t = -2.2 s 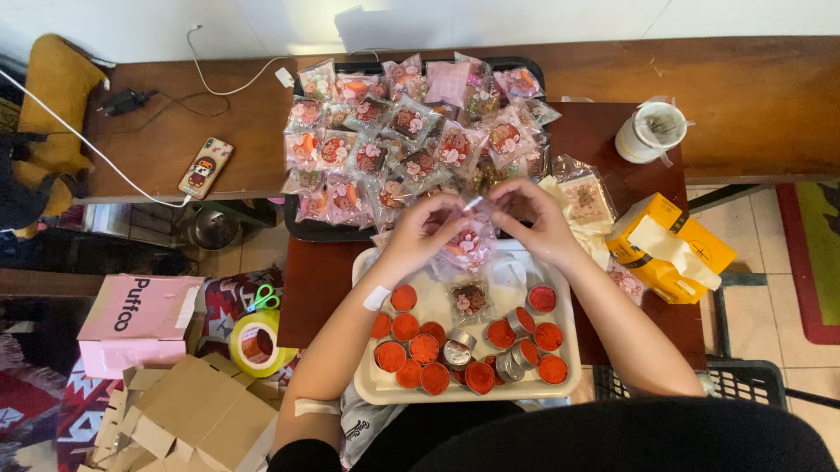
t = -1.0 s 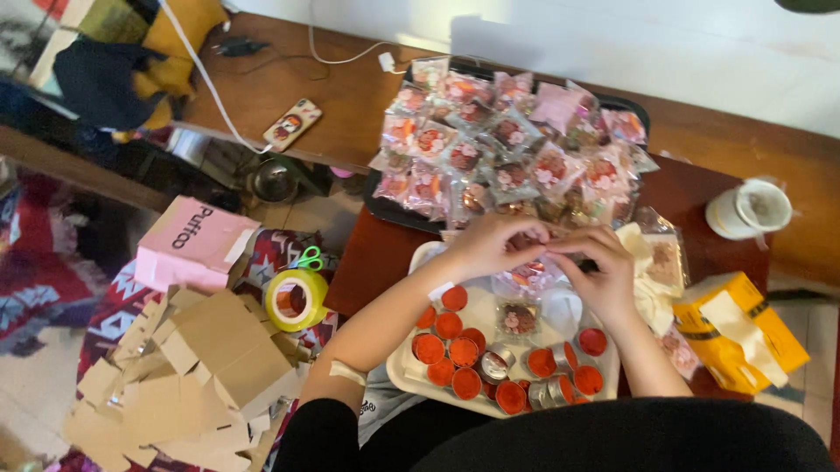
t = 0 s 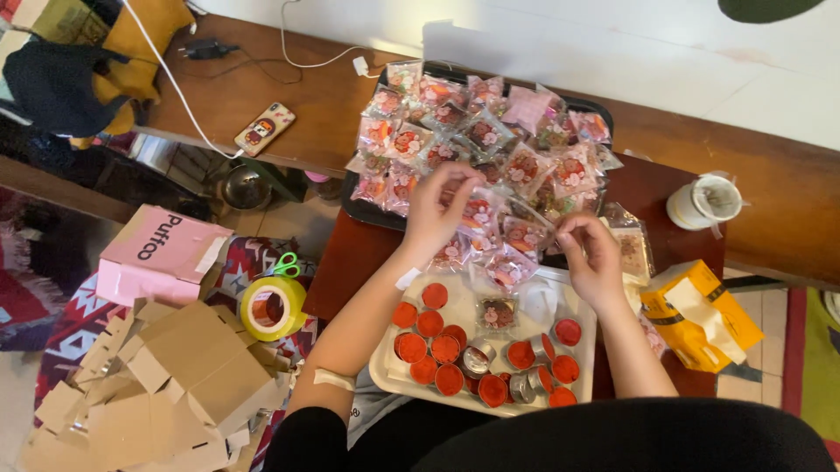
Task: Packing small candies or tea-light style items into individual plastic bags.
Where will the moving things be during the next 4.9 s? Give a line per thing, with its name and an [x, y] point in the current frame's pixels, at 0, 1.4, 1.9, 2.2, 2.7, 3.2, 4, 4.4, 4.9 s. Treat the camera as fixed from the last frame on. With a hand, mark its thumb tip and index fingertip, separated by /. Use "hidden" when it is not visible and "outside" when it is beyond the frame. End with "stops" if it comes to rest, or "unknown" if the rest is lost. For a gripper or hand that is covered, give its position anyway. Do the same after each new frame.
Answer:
pink printed bag with an orange tea light: [478, 214] [490, 215] [497, 212] [512, 229] [525, 209] [518, 207] [517, 214] [514, 216] [528, 224]
left hand: [472, 184]/[472, 175] [484, 190]/[481, 186] [485, 191]/[485, 183] [497, 209]/[501, 199] [502, 216]/[506, 204] [497, 216]/[497, 209] [499, 218]/[497, 209] [495, 231]/[500, 207] [510, 221]/[503, 211]
right hand: [561, 236]/[563, 232] [732, 211]/[737, 212] [571, 210]/[569, 198] [533, 227]/[529, 220] [549, 226]/[562, 217] [534, 231]/[541, 216] [528, 231]/[538, 224] [535, 228]/[531, 219] [543, 228]/[550, 210]

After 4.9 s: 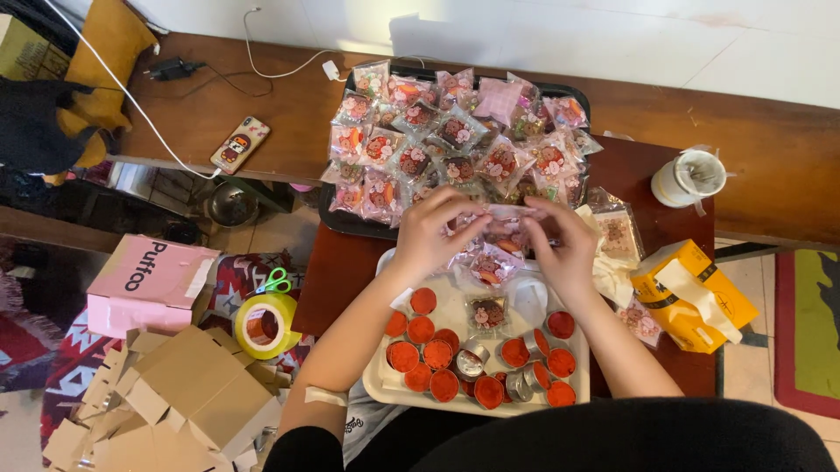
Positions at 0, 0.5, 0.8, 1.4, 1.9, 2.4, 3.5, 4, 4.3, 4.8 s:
crumpled cream tissue: [606, 266] [606, 266] [606, 266] [606, 266] [606, 266] [596, 248] [549, 218] [525, 227] [524, 240] [529, 243]
red tea light in a metal cup: [537, 342] [537, 342] [537, 342] [537, 342] [537, 342] [537, 342] [536, 285] [500, 216] [502, 227] [499, 234]
left hand: [487, 219]/[479, 209] [476, 203]/[469, 197] [487, 226]/[476, 213] [466, 193]/[459, 191] [465, 193]/[460, 192] [513, 258]/[510, 246] [535, 316]/[562, 272] [504, 237]/[504, 201] [506, 252]/[508, 220] [513, 251]/[497, 224]
right hand: [522, 222]/[527, 204] [537, 208]/[545, 196] [514, 221]/[519, 215] [497, 337]/[484, 302] [500, 299]/[497, 281] [580, 221]/[584, 209] [560, 213]/[564, 204] [514, 240]/[518, 202] [515, 242]/[517, 213] [523, 231]/[519, 229]

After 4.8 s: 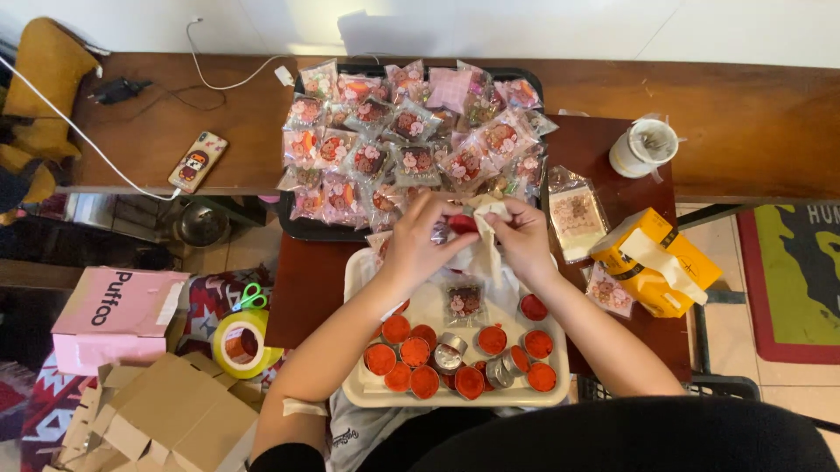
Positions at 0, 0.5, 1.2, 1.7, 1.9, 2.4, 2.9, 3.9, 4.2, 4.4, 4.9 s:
crumpled cream tissue: [490, 229] [471, 230] [503, 270] [510, 288] [519, 301] stops
red tea light in a metal cup: [461, 224] [453, 217] [453, 193] [470, 218] [472, 227] [471, 227] [468, 227] [468, 226] [454, 212] [430, 191] hidden
pink printed self-seal plastic bag: hidden hidden hidden hidden hidden [575, 215] [575, 215] [575, 160] [532, 162] [489, 186] [466, 193]
left hand: [473, 239]/[453, 215] [459, 232]/[443, 206] [448, 212]/[440, 179] [472, 241]/[473, 201] [476, 249]/[477, 213] [476, 248]/[476, 214] [473, 245]/[474, 211] [472, 247]/[473, 212] [461, 232]/[461, 198] [443, 211]/[432, 175] [447, 218]/[448, 190]
right hand: [486, 219]/[482, 217] [474, 239]/[471, 211] [506, 268]/[513, 256] [499, 285]/[502, 266] [549, 236]/[544, 215] [572, 176]/[568, 180] [577, 201]/[571, 191] [584, 138]/[586, 133] [572, 150]/[573, 146] [516, 186]/[514, 187] [489, 208]/[487, 203]

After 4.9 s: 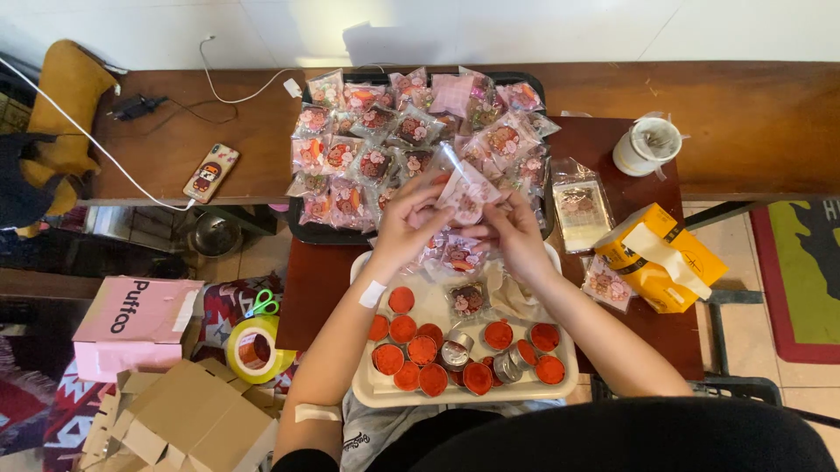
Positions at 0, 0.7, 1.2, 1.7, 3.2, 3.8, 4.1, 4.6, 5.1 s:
red tea light in a metal cup: hidden hidden [484, 195] [487, 193] [477, 206] [480, 211] [475, 219] [456, 213] [464, 233]
pink printed self-seal plastic bag: [466, 190] [468, 227] [452, 223] [460, 235] [452, 239] [453, 239] [452, 239] [451, 233] [459, 239]
left hand: [448, 216]/[449, 188] [455, 224]/[462, 208] [441, 216]/[444, 196] [453, 222]/[453, 201] [455, 227]/[453, 211] [458, 229]/[459, 207] [456, 227]/[458, 206] [451, 218]/[451, 201] [463, 231]/[464, 212]
right hand: [489, 205]/[488, 200] [469, 242]/[465, 200] [483, 214]/[483, 179] [502, 204]/[490, 183] [487, 226]/[477, 195] [488, 228]/[477, 195] [485, 237]/[474, 203] [496, 219]/[476, 201] [480, 230]/[480, 217]

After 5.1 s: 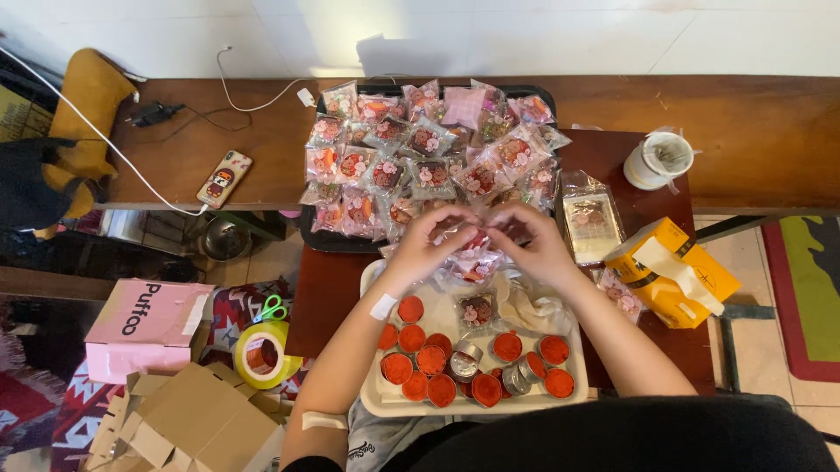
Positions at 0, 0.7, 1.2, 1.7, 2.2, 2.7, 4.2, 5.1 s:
red tea light in a metal cup: [474, 239] [468, 256] [466, 261] [466, 259] [467, 261] [450, 239] [438, 225] [483, 251]
pink printed self-seal plastic bag: [469, 245] [468, 257] [469, 262] [469, 262] [470, 262] [450, 241] [439, 228] [483, 251]
left hand: [473, 237]/[474, 218] [472, 235]/[470, 229] [472, 243]/[464, 233] [472, 240]/[463, 235] [473, 240]/[465, 232] [452, 220]/[445, 221] [429, 201]/[422, 199] [474, 228]/[472, 218]
right hand: [490, 237]/[490, 223] [489, 238]/[493, 232] [481, 247]/[481, 235] [482, 243]/[486, 235] [483, 246]/[486, 236] [516, 217]/[517, 214] [530, 195]/[530, 195] [676, 159]/[684, 160]

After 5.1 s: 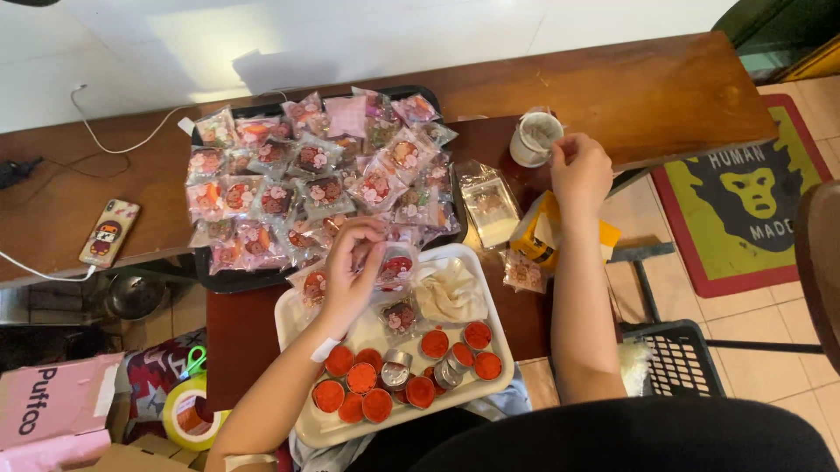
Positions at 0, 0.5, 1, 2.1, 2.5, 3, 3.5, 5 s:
red tea light in a metal cup: [395, 267] [372, 248] [379, 249] [381, 221] [375, 218] [383, 222] [382, 226] [306, 196]
pink printed self-seal plastic bag: [395, 267] [372, 250] [378, 250] [380, 220] [375, 217] [383, 222] [382, 226] [306, 196]
left hand: [382, 247]/[378, 238] [350, 229]/[346, 223] [357, 234]/[352, 223] [368, 243]/[360, 241] [358, 240]/[351, 246] [361, 249]/[351, 254] [368, 248]/[360, 220] [302, 229]/[300, 204]
right hand: [557, 145]/[564, 145] [562, 155]/[577, 159] [400, 238]/[394, 231] [409, 233]/[410, 230] [409, 233]/[409, 233] [412, 236]/[419, 237] [405, 239]/[403, 220] [415, 218]/[412, 215]

